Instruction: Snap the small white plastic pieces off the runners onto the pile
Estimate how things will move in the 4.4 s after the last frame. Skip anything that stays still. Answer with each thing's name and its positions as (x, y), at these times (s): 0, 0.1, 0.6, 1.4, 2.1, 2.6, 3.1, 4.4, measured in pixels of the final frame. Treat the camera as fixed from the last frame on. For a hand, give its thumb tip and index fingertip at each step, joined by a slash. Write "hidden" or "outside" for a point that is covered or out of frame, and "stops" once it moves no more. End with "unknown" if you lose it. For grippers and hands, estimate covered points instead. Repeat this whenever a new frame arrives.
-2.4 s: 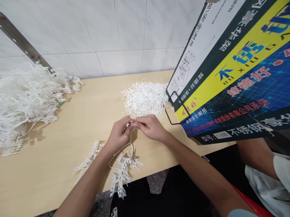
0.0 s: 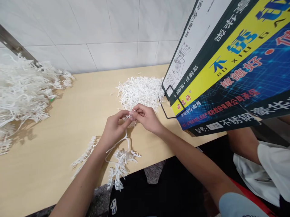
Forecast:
white branched plastic runner: (126, 142) (125, 141) (122, 140) (126, 143) (126, 146) (116, 151) (125, 141) (123, 138)
left hand: (134, 117)/(133, 116) (133, 115)/(133, 116) (128, 112)/(127, 111) (131, 114)/(132, 117) (136, 116)/(136, 120) (134, 118)/(133, 122) (132, 111)/(131, 115) (129, 112)/(128, 114)
right hand: (130, 113)/(133, 114) (130, 113)/(132, 114) (129, 114)/(131, 114) (130, 115)/(129, 109) (135, 109)/(134, 105) (136, 111)/(142, 120) (130, 114)/(132, 117) (133, 109)/(129, 110)

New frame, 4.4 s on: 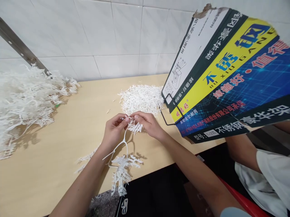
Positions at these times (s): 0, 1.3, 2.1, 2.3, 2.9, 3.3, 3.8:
right hand: (135, 116)/(130, 117) (139, 111)/(137, 110) (137, 114)/(133, 116) (133, 120)/(131, 118) (130, 125)/(131, 118) (130, 122)/(130, 120) (133, 120)/(131, 122)

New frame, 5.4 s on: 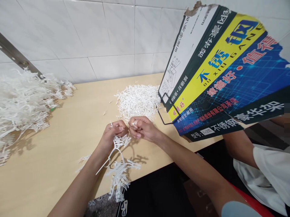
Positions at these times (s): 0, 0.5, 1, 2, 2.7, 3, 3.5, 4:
white branched plastic runner: (116, 151) (125, 144) (124, 142) (123, 141) (123, 143) (124, 145) stops
left hand: (126, 127)/(121, 134) (128, 121)/(128, 123) (128, 121)/(125, 116) (128, 120)/(125, 127) (129, 121)/(126, 127) (131, 124)/(127, 131) (129, 124)/(129, 130) (131, 126)/(124, 135)
right hand: (132, 123)/(136, 129) (136, 111)/(134, 112) (130, 118)/(131, 120) (129, 120)/(130, 120) (131, 118)/(129, 113) (128, 120)/(128, 122) (133, 114)/(128, 112) (130, 121)/(130, 126)

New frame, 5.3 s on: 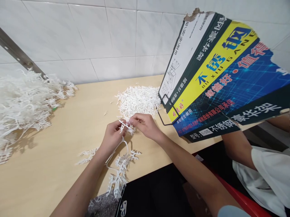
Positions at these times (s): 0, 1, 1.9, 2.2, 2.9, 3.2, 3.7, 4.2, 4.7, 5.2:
white branched plastic runner: (123, 145) (121, 146) (117, 154) (116, 149) (119, 144) (117, 143) (122, 144) (123, 148) stops
left hand: (130, 124)/(127, 130) (131, 125)/(126, 131) (130, 135)/(125, 142) (129, 130)/(125, 136) (128, 119)/(125, 123) (121, 116)/(120, 119) (130, 121)/(128, 121) (130, 126)/(130, 126) (132, 126)/(131, 127) (130, 122)/(128, 124)
right hand: (129, 120)/(130, 124) (131, 118)/(129, 120) (132, 127)/(135, 132) (129, 129)/(126, 125) (137, 118)/(135, 119) (131, 139)/(133, 144) (127, 122)/(128, 125) (132, 123)/(131, 127) (134, 122)/(135, 126) (127, 123)/(128, 127)

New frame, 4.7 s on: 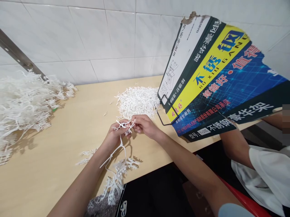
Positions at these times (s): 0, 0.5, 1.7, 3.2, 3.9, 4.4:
left hand: (132, 126)/(130, 127) (129, 122)/(128, 125) (131, 125)/(127, 128) (132, 124)/(129, 122) (128, 126)/(126, 123) (132, 124)/(126, 121)
right hand: (134, 122)/(134, 126) (127, 123)/(128, 127) (129, 125)/(132, 132) (132, 120)/(134, 126) (132, 122)/(136, 129) (130, 123)/(131, 129)

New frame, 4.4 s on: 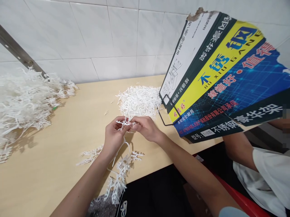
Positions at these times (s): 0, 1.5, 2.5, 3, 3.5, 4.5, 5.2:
white branched plastic runner: (124, 146) (113, 142) (114, 127) (117, 129) (117, 136) (120, 132) (122, 133)
left hand: (133, 123)/(127, 120) (100, 112)/(106, 112) (111, 114)/(118, 121) (111, 115)/(121, 126) (131, 127)/(126, 130) (130, 127)/(125, 129) (132, 132)/(130, 131)
right hand: (131, 123)/(132, 128) (124, 142)/(122, 140) (123, 135)/(120, 127) (127, 132)/(127, 132) (127, 127)/(130, 125) (128, 129)/(127, 126) (131, 129)/(130, 127)

